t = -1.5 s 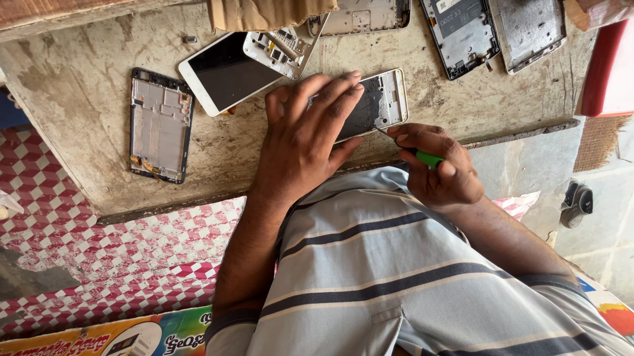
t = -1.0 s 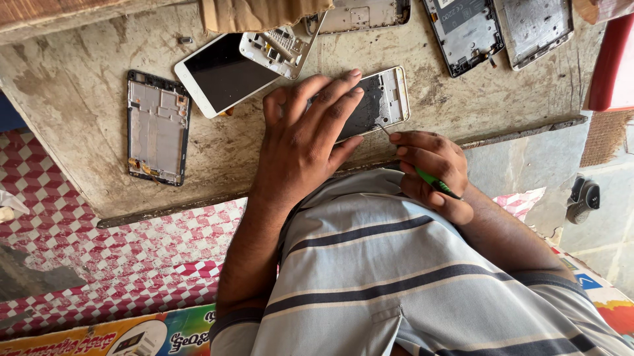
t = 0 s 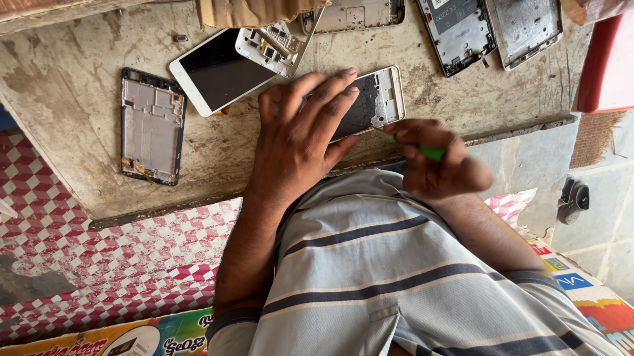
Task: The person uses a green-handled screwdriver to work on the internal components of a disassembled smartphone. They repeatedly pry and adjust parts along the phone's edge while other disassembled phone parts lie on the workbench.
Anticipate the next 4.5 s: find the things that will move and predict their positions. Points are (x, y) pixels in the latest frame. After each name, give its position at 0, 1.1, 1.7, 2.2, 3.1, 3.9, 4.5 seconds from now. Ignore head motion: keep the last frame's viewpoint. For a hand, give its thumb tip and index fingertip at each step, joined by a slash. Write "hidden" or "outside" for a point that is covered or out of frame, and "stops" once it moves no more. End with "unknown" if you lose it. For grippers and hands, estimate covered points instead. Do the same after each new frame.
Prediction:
green-handled screwdriver: (426, 151) (424, 160) (438, 152) (441, 143) (437, 142) (434, 128) (442, 127)
right hand: (419, 140)/(452, 135) (410, 144)/(442, 169) (426, 143)/(464, 152) (430, 137)/(469, 142) (427, 140)/(478, 145) (420, 126)/(458, 111) (426, 126)/(468, 114)

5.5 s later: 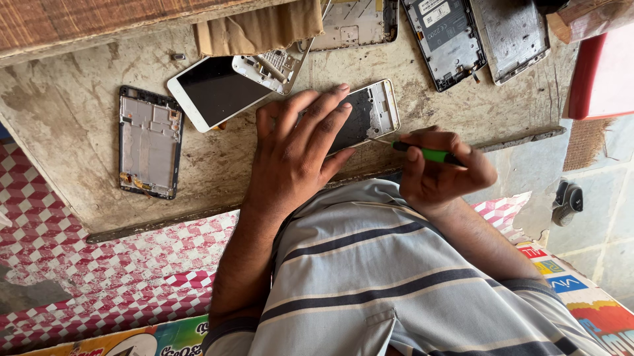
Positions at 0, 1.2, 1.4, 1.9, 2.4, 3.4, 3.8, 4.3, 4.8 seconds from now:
green-handled screwdriver: (428, 153) (438, 145) (438, 139) (437, 139) (435, 145) (436, 144) (430, 147) (432, 145) (437, 149)
right hand: (421, 148)/(463, 150) (424, 132)/(471, 132) (424, 131)/(472, 125) (422, 132)/(466, 127) (422, 136)/(464, 137) (423, 136)/(465, 138) (417, 140)/(456, 142) (419, 138)/(459, 138) (426, 139)/(465, 144)

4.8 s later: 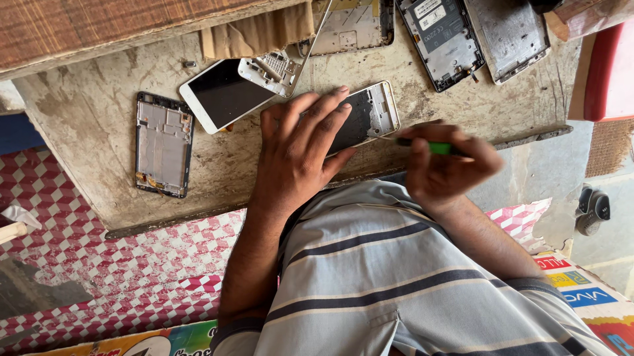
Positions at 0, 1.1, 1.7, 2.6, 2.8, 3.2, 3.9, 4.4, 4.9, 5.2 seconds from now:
green-handled screwdriver: (431, 146) (461, 158) (480, 155) (468, 111) (455, 109) (432, 120) (407, 164) (406, 164) (452, 150) (469, 147)
opened white-rimmed smartphone with black inner panel: (351, 121) (381, 128) (379, 136) (370, 127) (357, 117) (356, 115) (352, 116) (350, 116) (363, 117) (375, 133)
left hand: (353, 154)/(344, 108) (379, 151)/(381, 109) (382, 159)/(379, 122) (369, 156)/(366, 115) (362, 156)/(350, 110) (362, 150)/(349, 104) (357, 148)/(345, 102) (355, 149)/(347, 108) (357, 152)/(358, 110) (377, 154)/(377, 120)
right hand: (421, 138)/(456, 140) (437, 152)/(470, 154) (454, 153)/(510, 136) (443, 116)/(498, 84) (440, 109)/(485, 79) (424, 118)/(460, 106) (396, 154)/(408, 150) (398, 153)/(415, 160) (434, 146)/(480, 131) (452, 150)/(474, 128)

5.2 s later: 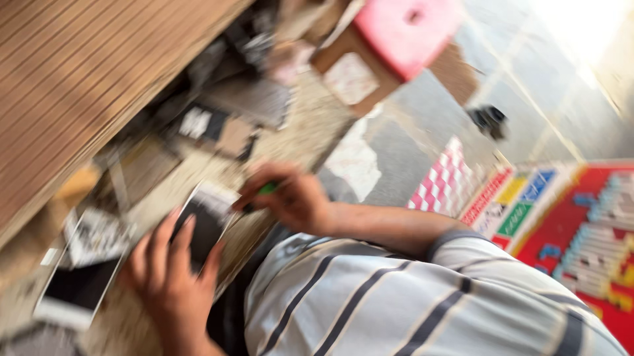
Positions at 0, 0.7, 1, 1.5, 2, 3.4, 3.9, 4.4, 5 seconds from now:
green-handled screwdriver: (265, 190) (236, 230) (265, 205) (264, 212) (263, 218) (221, 189) (219, 189) stops
opened white-rimmed smartphone with black inner panel: (201, 229) (207, 217) (199, 213) (201, 210) (207, 219) (171, 224) stops
left hand: (219, 239)/(191, 221) (215, 236)/(199, 220) (206, 240)/(203, 226) (207, 240)/(203, 225) (227, 232)/(186, 209) (202, 238)/(154, 217) stops
right hand: (257, 200)/(253, 178) (245, 247)/(222, 250) (244, 226)/(243, 216) (246, 243)/(216, 228) (281, 239)/(238, 228) (203, 203)/(199, 196) (201, 199)/(194, 196) (200, 199)/(187, 200) (205, 205)/(188, 207)

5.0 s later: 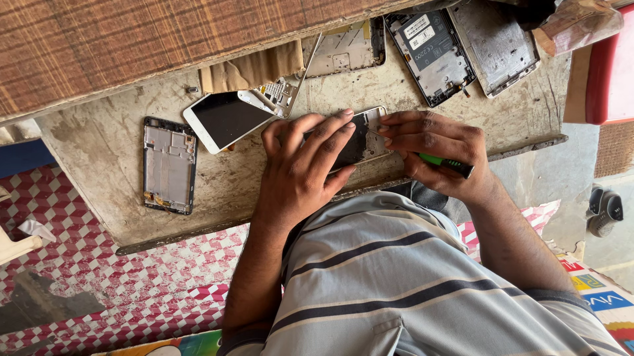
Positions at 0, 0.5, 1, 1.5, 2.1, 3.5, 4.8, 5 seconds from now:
green-handled screwdriver: (428, 157) (424, 163) (423, 162) (424, 162) (428, 158) (422, 167) (424, 174) (425, 173)

